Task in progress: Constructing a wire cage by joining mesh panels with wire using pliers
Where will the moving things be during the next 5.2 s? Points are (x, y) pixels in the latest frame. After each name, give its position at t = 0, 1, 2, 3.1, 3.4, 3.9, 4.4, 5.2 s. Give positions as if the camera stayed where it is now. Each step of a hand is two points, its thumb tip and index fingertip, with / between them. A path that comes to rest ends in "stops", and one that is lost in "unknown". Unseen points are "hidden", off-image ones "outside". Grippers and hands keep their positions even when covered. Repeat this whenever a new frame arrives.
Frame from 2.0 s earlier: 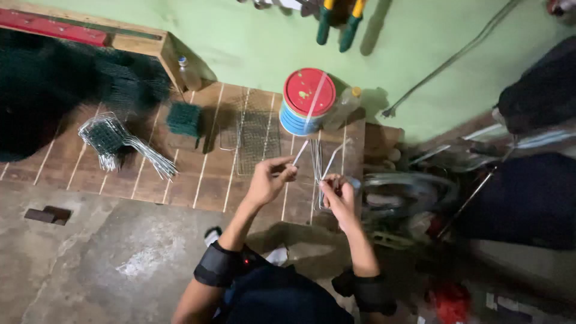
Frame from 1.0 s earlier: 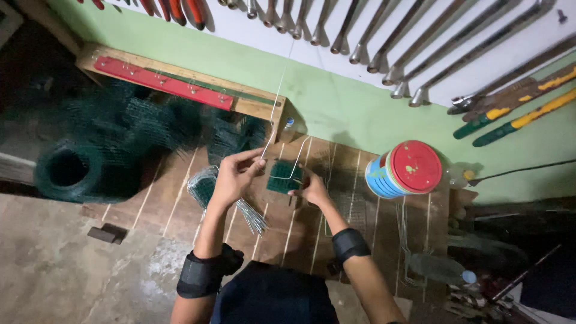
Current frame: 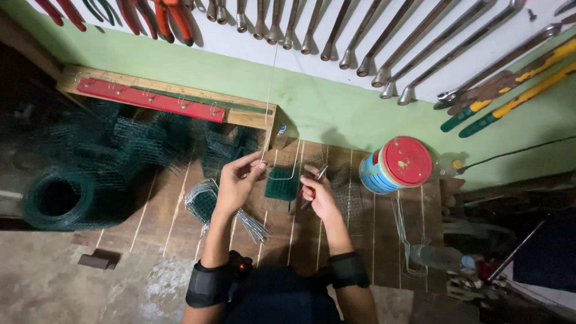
bent silver wire frame: (279, 157) (331, 167) (335, 176) (330, 165) (332, 164) (332, 167) (337, 176) (341, 186)
red-handled long-nose pliers: (313, 184) (386, 197) (368, 187) (360, 183) (370, 189) (371, 195) (380, 198) (400, 199)
small green mesh panel: hidden (373, 213) (336, 161) (328, 160) (329, 159) (328, 161) (336, 171) (341, 181)
left hand: (263, 165)/(263, 153) (309, 169)/(311, 151) (304, 167)/(316, 150) (327, 186)/(316, 151) (326, 190)/(318, 152) (328, 192)/(320, 153) (332, 203)/(329, 157) (334, 211)/(339, 168)
right hand: (304, 181)/(306, 167) (404, 196)/(383, 184) (345, 180)/(367, 167) (342, 175)/(356, 162) (363, 171)/(355, 167) (365, 178)/(357, 169) (370, 188)/(367, 180) (369, 203)/(373, 194)

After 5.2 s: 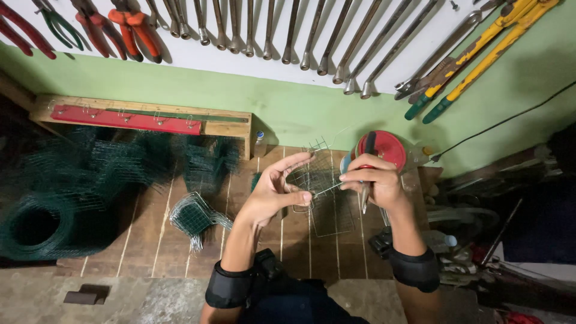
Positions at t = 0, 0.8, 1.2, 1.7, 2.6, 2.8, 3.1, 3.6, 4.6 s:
bent silver wire frame: (313, 173) (322, 171) (313, 168) (314, 164) (323, 162) (328, 163) (333, 168) (337, 175) (349, 184)
red-handled long-nose pliers: (366, 176) (369, 188) (358, 195) (355, 188) (349, 182) (349, 183) (354, 186) (356, 191) (375, 192)
small green mesh panel: (312, 168) (318, 166) (309, 164) (310, 160) (319, 163) (324, 164) (330, 170) (334, 178) (343, 187)
left hand: (309, 197)/(309, 156) (318, 195)/(314, 157) (310, 191)/(304, 160) (309, 190)/(301, 156) (323, 186)/(306, 155) (326, 187)/(309, 157) (333, 193)/(316, 165) (337, 198)/(322, 175) (343, 206)/(328, 170)
right hand: (342, 186)/(344, 176) (348, 181)/(348, 176) (348, 185)/(344, 177) (340, 176)/(339, 171) (352, 181)/(339, 181) (348, 183)/(338, 181) (351, 184)/(343, 186) (353, 189)/(344, 184) (366, 195)/(363, 182)

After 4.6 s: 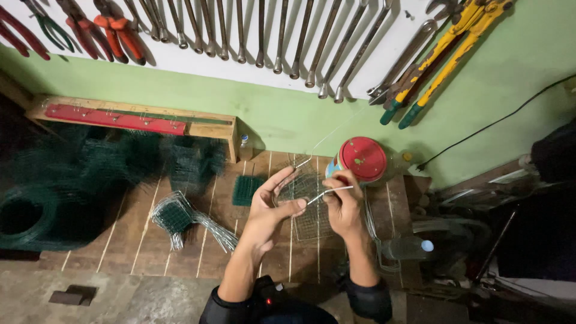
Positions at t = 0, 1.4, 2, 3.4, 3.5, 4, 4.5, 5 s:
bent silver wire frame: (311, 183) (303, 178) (284, 168) (275, 174) (275, 173) (273, 160) (273, 162) (278, 168)
red-handled long-nose pliers: (335, 191) (321, 198) (308, 186) (295, 195) (294, 196) (292, 194) (298, 183) (306, 178)
small green mesh panel: (304, 185) (300, 178) (282, 169) (269, 177) (269, 176) (268, 163) (268, 161) (274, 168)
left hand: (302, 204)/(293, 169) (297, 196)/(289, 179) (278, 186)/(271, 170) (265, 184)/(268, 180) (264, 183)/(267, 178) (267, 182)/(257, 155) (268, 184)/(256, 148) (272, 192)/(262, 151)
right hand: (324, 194)/(325, 181) (327, 183)/(314, 192) (314, 180)/(303, 180) (302, 174)/(286, 188) (300, 174)/(286, 190) (297, 175)/(289, 196) (296, 179)/(291, 180) (292, 182)/(299, 171)

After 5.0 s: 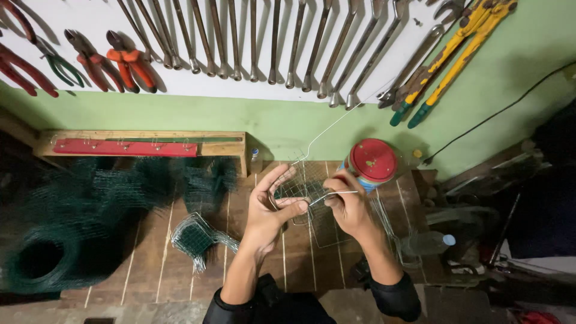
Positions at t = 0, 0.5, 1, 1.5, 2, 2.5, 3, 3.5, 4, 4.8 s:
bent silver wire frame: (306, 182) (317, 184) (316, 170) (324, 171) (327, 177) (328, 179) (330, 178) (337, 188) stops
red-handled long-nose pliers: (336, 189) (349, 181) (357, 180) (360, 184) (362, 166) (371, 160) (371, 183) (379, 191) (384, 193) (379, 197)
small green mesh panel: (301, 183) (310, 182) (308, 167) (315, 171) (326, 172) (325, 172) (334, 165) (341, 177) (340, 182) (338, 185)
left hand: (304, 207)/(287, 166) (308, 206)/(299, 167) (314, 193)/(292, 157) (320, 198)/(283, 156) (305, 185)/(306, 180) (320, 191)/(312, 172) (331, 187)/(329, 178) (337, 196)/(334, 189) (345, 204)/(342, 192) (342, 206)/(339, 195)
right hand: (323, 195)/(327, 183) (329, 203)/(336, 180) (339, 174)/(364, 153) (345, 182)/(342, 183) (358, 166)/(355, 168) (364, 149)/(356, 154) (359, 175)/(354, 170) (371, 179)/(361, 171) (376, 180)/(365, 175) (373, 184)/(363, 176)

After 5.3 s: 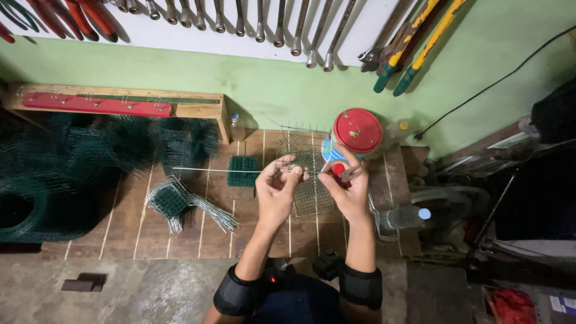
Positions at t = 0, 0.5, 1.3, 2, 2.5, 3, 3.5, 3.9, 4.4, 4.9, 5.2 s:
bent silver wire frame: (300, 155) (303, 156) (312, 159) (297, 156) (279, 155) (256, 146) (244, 140) (248, 139) (246, 143) (245, 132) (242, 131)
red-handled long-nose pliers: (343, 172) (342, 187) (356, 190) (345, 180) (328, 173) (301, 169) (279, 159) (282, 161) (292, 149) (293, 133) (291, 131)
small green mesh panel: (303, 150) (305, 151) (313, 153) (300, 151) (284, 149) (263, 141) (248, 132) (254, 133) (254, 138) (252, 127) (248, 126)
left hand: (298, 170)/(294, 157) (299, 170)/(296, 158) (316, 176)/(313, 165) (305, 173)/(298, 161) (290, 169)/(282, 155) (267, 161)/(261, 149) (259, 155)/(252, 143) (261, 157)/(254, 142) (259, 159)/(255, 139) (255, 147)/(250, 128) (248, 144)/(242, 122)
right hand: (320, 175)/(335, 144) (317, 176)/(324, 167) (335, 176)/(345, 175) (322, 175)/(327, 172) (307, 168)/(308, 162) (285, 162)/(285, 159) (278, 160)/(274, 161) (279, 159)/(276, 157) (273, 156)/(286, 146) (268, 152)/(285, 132) (262, 150)/(283, 133)

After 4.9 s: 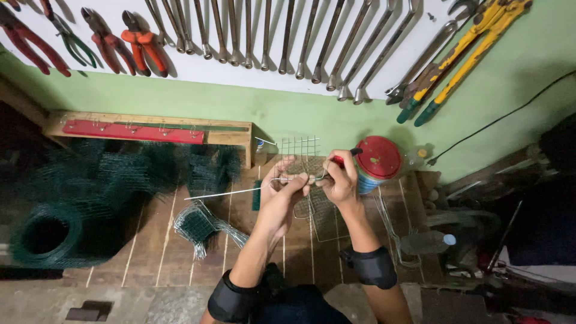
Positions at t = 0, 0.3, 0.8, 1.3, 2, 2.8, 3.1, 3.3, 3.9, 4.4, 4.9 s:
bent silver wire frame: (292, 163) (289, 162) (293, 163) (288, 149) (297, 159) (298, 156) (297, 155) (301, 156) (298, 154) (298, 152) (298, 149)
red-handled long-nose pliers: (336, 164) (333, 162) (335, 162) (324, 170) (318, 178) (324, 178) (332, 179) (339, 184) (338, 183) (336, 180) (351, 170)
small green mesh panel: (299, 158) (296, 157) (299, 158) (290, 144) (297, 156) (298, 151) (298, 150) (302, 152) stops
left hand: (303, 177)/(295, 159) (297, 174)/(288, 153) (298, 175)/(292, 156) (296, 167)/(286, 149) (304, 175)/(293, 162) (308, 176)/(297, 163) (305, 175)/(295, 161) (310, 176)/(301, 163) (305, 173)/(291, 153) (302, 173)/(288, 152) (303, 176)/(268, 153)
right hand: (315, 181)/(326, 163) (308, 179)/(324, 164) (309, 180)/(325, 160) (322, 172)/(317, 172) (317, 179)/(310, 175) (322, 178)/(316, 176) (323, 178)/(327, 180) (324, 176)/(322, 177) (320, 176)/(318, 175) (316, 174)/(315, 172) (332, 157)/(330, 152)

